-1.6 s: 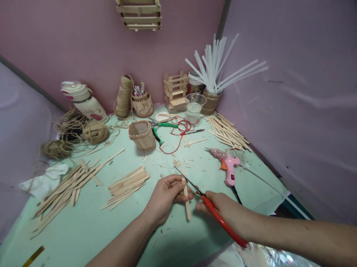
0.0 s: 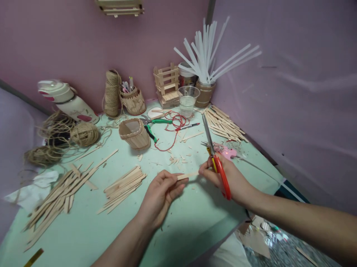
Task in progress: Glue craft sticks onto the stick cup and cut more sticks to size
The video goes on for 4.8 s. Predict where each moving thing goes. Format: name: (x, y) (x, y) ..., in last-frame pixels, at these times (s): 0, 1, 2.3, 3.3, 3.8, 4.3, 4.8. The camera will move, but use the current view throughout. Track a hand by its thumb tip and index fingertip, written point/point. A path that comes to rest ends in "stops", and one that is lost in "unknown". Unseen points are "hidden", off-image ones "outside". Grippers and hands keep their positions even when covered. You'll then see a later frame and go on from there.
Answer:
red-handled scissors: (214, 157) (202, 193) (201, 195) (201, 194) (199, 193) (201, 163) (202, 159)
wooden craft stick: (188, 176) (183, 192) (184, 194) (185, 196) (184, 196) (178, 191) (142, 166)
left hand: (180, 177)/(174, 182) (186, 179)/(182, 180) (188, 180)/(186, 183) (187, 181)/(187, 184) (188, 183)/(187, 187) (184, 179)/(179, 173) (145, 165)/(145, 162)
right hand: (200, 169)/(209, 168) (195, 215)/(207, 205) (193, 216)/(205, 208) (189, 205)/(204, 213) (184, 200)/(203, 214) (198, 160)/(198, 177) (196, 156)/(198, 174)

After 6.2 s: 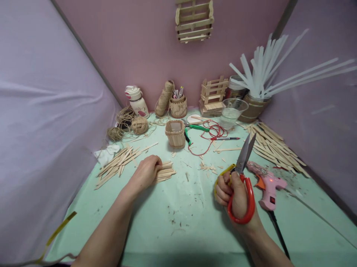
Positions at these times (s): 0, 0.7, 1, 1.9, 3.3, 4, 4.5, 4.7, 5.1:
red-handled scissors: (238, 174) (238, 174) (248, 192) (235, 209) (231, 211) (231, 210) (230, 205) (229, 204) (235, 207)
wooden craft stick: hidden (177, 159) (208, 187) (215, 200) (214, 205) (215, 206) (214, 208) (213, 206) (216, 208)
left hand: (159, 165)/(161, 169) (183, 161)/(181, 159) (216, 173)/(211, 175) (219, 185)/(216, 186) (221, 186)/(217, 190) (221, 185)/(217, 191) (220, 188)/(216, 195) (219, 187)/(215, 192) (220, 186)/(215, 190)
right hand: (232, 169)/(231, 189) (230, 170)/(229, 189) (240, 198)/(240, 212) (224, 228)/(238, 227) (223, 218)/(233, 229) (219, 213)/(234, 229) (217, 207)/(233, 230) (216, 203)/(235, 228) (224, 211)/(240, 229)

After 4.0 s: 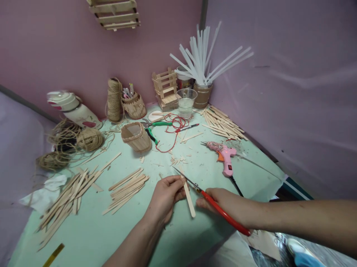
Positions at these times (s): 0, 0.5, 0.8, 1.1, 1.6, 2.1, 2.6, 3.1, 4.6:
red-handled scissors: (203, 194) (200, 191) (200, 191) (204, 191) (230, 172) (209, 171) (205, 190) (204, 192) (199, 190)
wooden craft stick: (189, 198) (189, 200) (188, 199) (190, 199) (196, 184) (202, 211) (181, 182) (185, 189) (184, 192)
left hand: (189, 176)/(188, 183) (189, 179)/(189, 186) (188, 178)/(187, 184) (189, 178)/(186, 183) (190, 179)/(182, 185) (208, 202)/(205, 205) (182, 173)/(181, 175) (184, 177)/(185, 178) (185, 180)/(184, 181)
right hand: (194, 202)/(209, 210) (190, 199)/(208, 211) (188, 196)/(209, 209) (195, 200)/(212, 207) (210, 179)/(221, 183) (198, 181)/(208, 180) (201, 211)/(212, 205) (200, 214)/(211, 206) (190, 200)/(203, 209)

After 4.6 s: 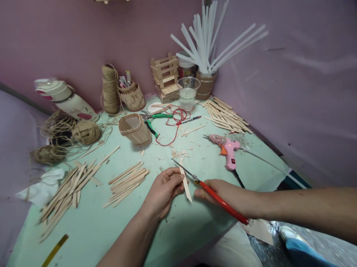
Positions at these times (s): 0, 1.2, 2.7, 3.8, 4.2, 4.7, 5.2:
red-handled scissors: (201, 184) (206, 142) (202, 148) (203, 190) (204, 188) (206, 189) (204, 188)
wooden craft stick: (186, 185) (154, 159) hidden hidden hidden hidden hidden
wooden craft stick: hidden hidden (130, 160) (180, 179) (187, 186) (191, 191) (190, 195)
left hand: (187, 174)/(186, 174) (155, 160)/(158, 154) (132, 160)/(137, 159) (180, 165)/(179, 164) (189, 170)/(185, 169) (193, 174)/(189, 174) (193, 176)/(190, 177)
right hand: (192, 193)/(206, 202) (200, 143)/(200, 155) (194, 151)/(193, 159) (197, 203)/(210, 207) (198, 207)/(210, 204) (200, 215)/(213, 206) (197, 198)/(206, 204)

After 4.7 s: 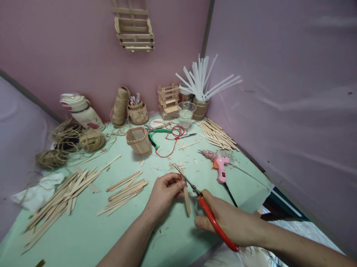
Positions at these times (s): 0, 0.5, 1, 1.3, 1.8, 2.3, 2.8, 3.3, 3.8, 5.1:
red-handled scissors: (200, 197) (198, 196) (198, 197) (198, 197) (200, 198) (213, 179) (216, 164) (205, 175) (202, 195) (200, 198)
wooden craft stick: (186, 197) (185, 202) (186, 202) (186, 201) (186, 201) (185, 182) (193, 180) (186, 192) (185, 191) (185, 199)
left hand: (189, 181)/(186, 182) (189, 184)/(186, 186) (189, 185)/(186, 188) (189, 185)/(186, 189) (189, 186)/(186, 190) (178, 172)/(174, 174) (187, 182)/(180, 180) (192, 184)/(188, 187) (188, 179)/(184, 180) (191, 185)/(188, 189)
right hand: (194, 219)/(205, 212) (192, 204)/(199, 213) (188, 207)/(201, 216) (189, 209)/(203, 220) (190, 207)/(209, 217) (197, 190)/(204, 193) (201, 173)/(207, 174) (195, 185)/(206, 187) (196, 210)/(206, 208) (190, 204)/(209, 214)

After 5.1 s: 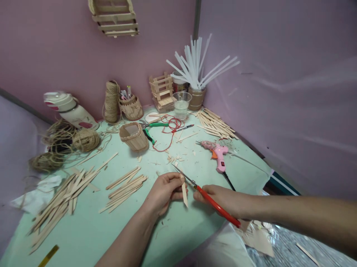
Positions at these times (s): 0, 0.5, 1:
red-handled scissors: (199, 189) (200, 189) (209, 160)
wooden craft stick: (184, 191) (185, 190) (179, 185)
left hand: (189, 177)/(187, 181) (188, 178)/(186, 182) (185, 176)/(179, 173)
right hand: (189, 197)/(208, 204) (188, 198)/(211, 204) (203, 158)/(206, 175)

